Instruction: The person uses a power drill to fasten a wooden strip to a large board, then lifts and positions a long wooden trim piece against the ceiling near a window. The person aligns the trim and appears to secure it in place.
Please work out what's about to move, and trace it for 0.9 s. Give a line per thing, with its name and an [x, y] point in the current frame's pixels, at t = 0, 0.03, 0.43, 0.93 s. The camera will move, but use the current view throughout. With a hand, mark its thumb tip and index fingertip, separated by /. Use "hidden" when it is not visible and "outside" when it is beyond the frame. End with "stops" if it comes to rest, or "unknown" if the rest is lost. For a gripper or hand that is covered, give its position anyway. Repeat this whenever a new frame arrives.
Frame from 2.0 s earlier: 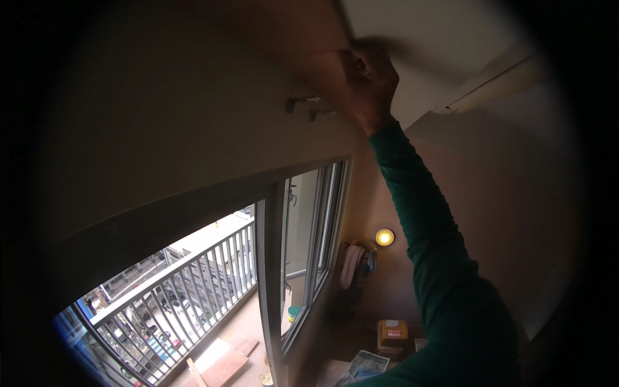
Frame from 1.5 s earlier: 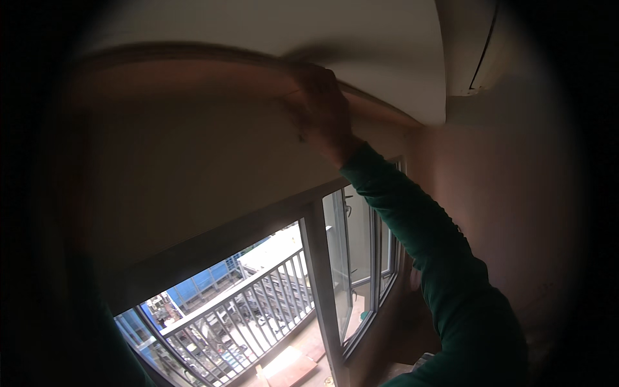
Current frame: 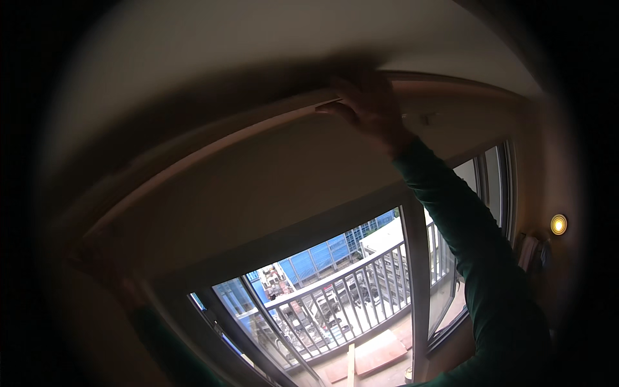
long wooden trim board: [198, 147] [200, 144] [210, 123] [238, 116]
left hand: [96, 237]/[74, 230] [83, 238]/[62, 234] [77, 218]/[81, 212] [79, 208]/[68, 217]
right hand: [326, 106]/[331, 77] [326, 104]/[331, 75] [319, 101]/[335, 65] [344, 101]/[342, 95]

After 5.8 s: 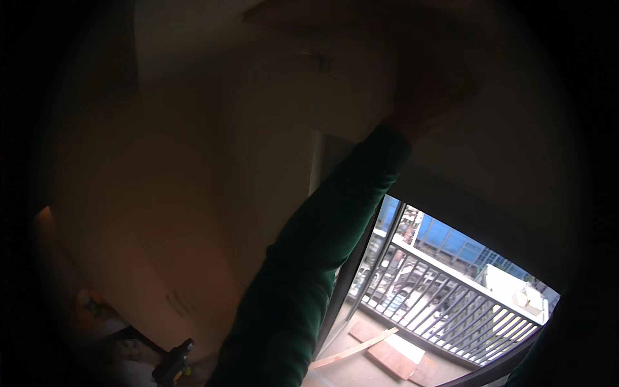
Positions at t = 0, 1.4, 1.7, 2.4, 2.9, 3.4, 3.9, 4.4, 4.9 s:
long wooden trim board: [435, 24] hidden [495, 9] [512, 12] [496, 4] [500, 3] [481, 31] [499, 59] [568, 171]

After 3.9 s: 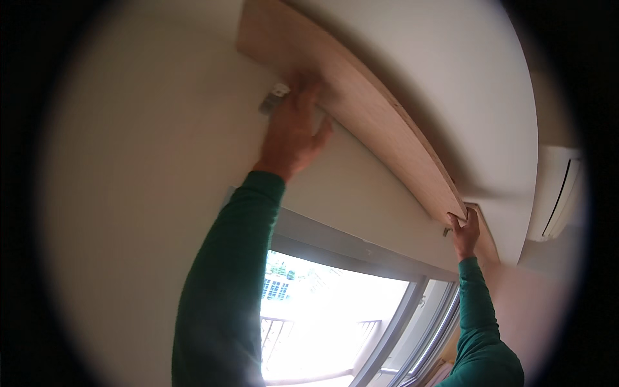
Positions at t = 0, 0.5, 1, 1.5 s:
long wooden trim board: [382, 126] [386, 148] [435, 217] [333, 308]
left hand: [328, 119]/[317, 79] [316, 134]/[317, 104] [382, 177]/[348, 147] [281, 302]/[241, 272]
right hand: [452, 214]/[467, 209] [460, 229]/[472, 224] [457, 259]/[465, 251] [391, 367]/[396, 338]

